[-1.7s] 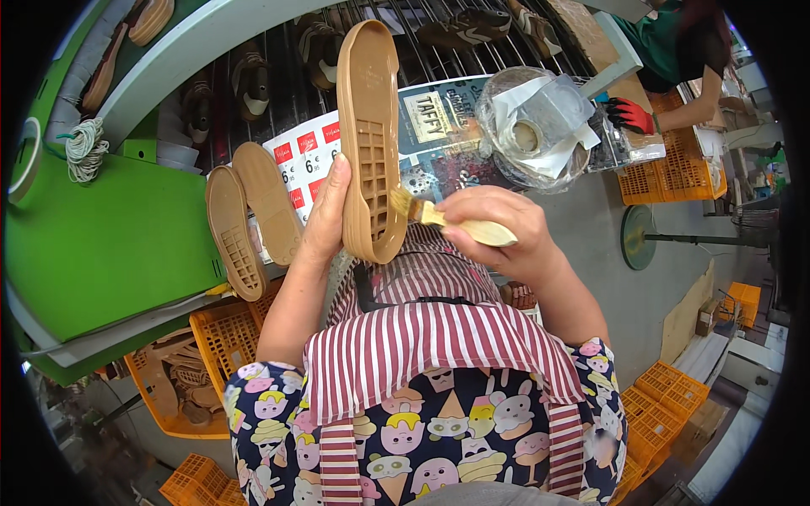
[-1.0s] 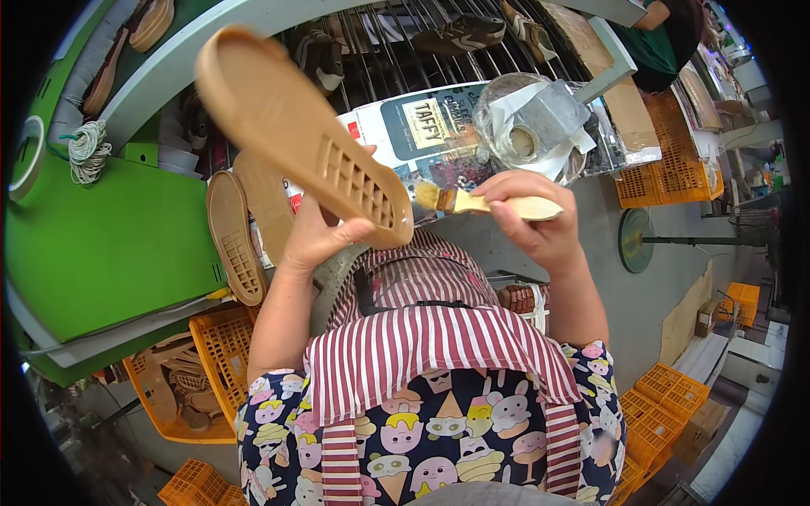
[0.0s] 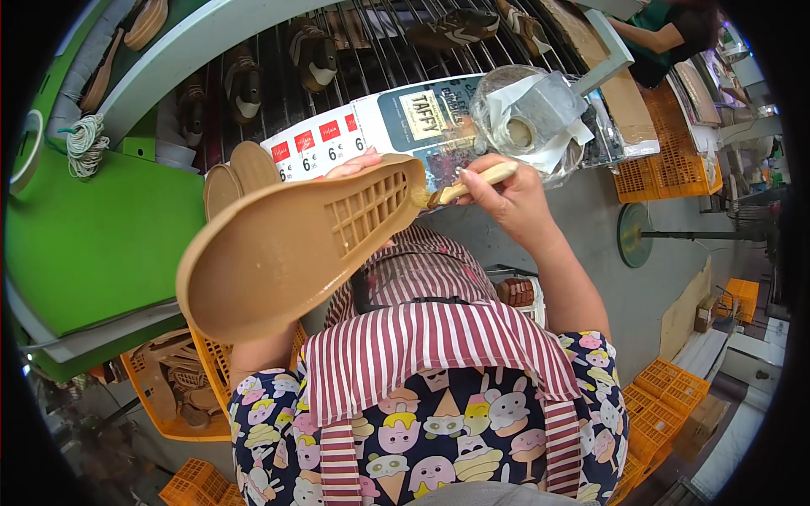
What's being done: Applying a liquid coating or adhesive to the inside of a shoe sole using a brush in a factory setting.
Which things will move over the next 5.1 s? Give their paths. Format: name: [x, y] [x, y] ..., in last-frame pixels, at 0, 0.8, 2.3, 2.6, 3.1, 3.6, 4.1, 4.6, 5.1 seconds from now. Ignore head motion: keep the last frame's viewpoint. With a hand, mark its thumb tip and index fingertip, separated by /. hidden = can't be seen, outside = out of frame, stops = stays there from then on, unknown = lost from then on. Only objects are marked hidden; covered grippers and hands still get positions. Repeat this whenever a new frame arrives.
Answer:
tan rubber shoe sole: [304, 240] [320, 149] [358, 213] [359, 221] [362, 203] [368, 190] [366, 179] [342, 150] [325, 164]
wooden-handled glue brush: [463, 187] [511, 152] [481, 149] [480, 159] [487, 176] [417, 157] [459, 129] [457, 129] [339, 237]
left hand: [386, 242]/[368, 161] [322, 184]/[336, 151] [301, 181]/[349, 185] [306, 188]/[353, 193] [313, 191]/[368, 194] [322, 186]/[386, 189] [320, 180]/[377, 182] [311, 149]/[350, 152] [287, 159]/[316, 156]
right hand: [463, 178]/[466, 182] [543, 152]/[528, 144] [479, 171]/[481, 155] [476, 170]/[488, 155] [493, 163]/[490, 163] [416, 169]/[421, 153] [454, 134]/[453, 128] [449, 127]/[452, 132] [328, 237]/[340, 236]

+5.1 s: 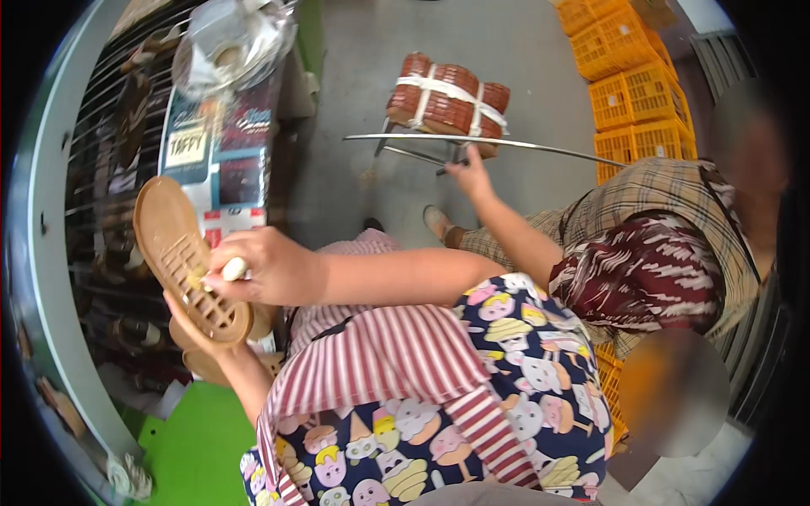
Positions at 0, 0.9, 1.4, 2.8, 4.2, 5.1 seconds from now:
tan rubber shoe sole: [187, 263] [244, 313] [85, 348] hidden [58, 357] [58, 357]
wooden-handled glue brush: [218, 275] [314, 349] [333, 392] [301, 377] [301, 311] [327, 243]
tan shoe sole with grid heel: [202, 367] [202, 367] [202, 367] [202, 367] [208, 338] [258, 359]
smooth tan shoe sole: [185, 335] [185, 335] [185, 335] [185, 335] [203, 311] [248, 331]
left hand: [171, 298]/[181, 269] [236, 371]/[242, 330] [110, 439]/[74, 379] [297, 363]/[307, 355] [237, 312]/[234, 303] [285, 328]/[275, 312]
right hand: [213, 285]/[218, 274] [333, 341]/[327, 330] [342, 380]/[335, 368] [319, 362]/[313, 353] [314, 300]/[315, 293] [334, 232]/[333, 226]

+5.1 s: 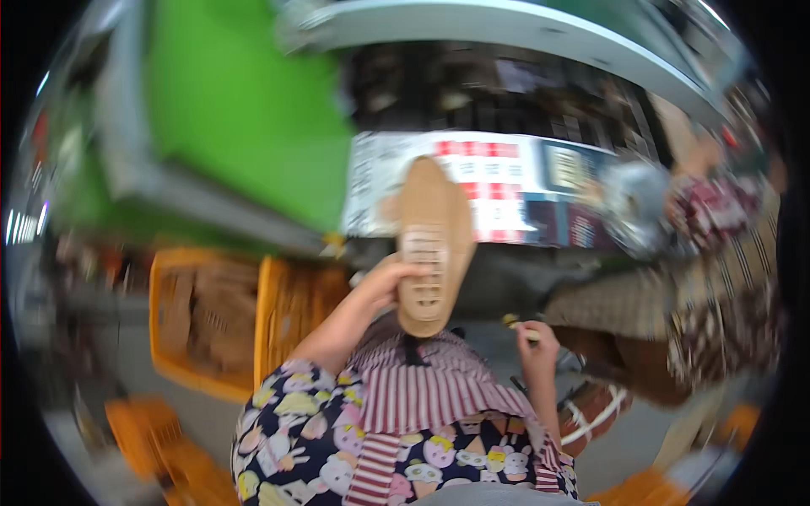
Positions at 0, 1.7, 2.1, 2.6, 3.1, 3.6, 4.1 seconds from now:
wooden-handled glue brush: [521, 328] [627, 275] [645, 236] stops
dark olive sneaker: [567, 107] [567, 107] [567, 107] [567, 107] [561, 116] [585, 122] [565, 111]
left hand: [423, 270]/[431, 256] [432, 323]/[426, 289] [458, 314]/[442, 283] [517, 203]/[515, 165] [564, 119]/[567, 86] [577, 130]/[576, 107] [551, 120]/[553, 90]
right hand: [519, 329]/[524, 328] [614, 277]/[624, 267] [626, 253]/[635, 236] [505, 364]/[509, 355] [474, 400]/[475, 398] [477, 392]/[476, 391] [464, 389]/[464, 386]

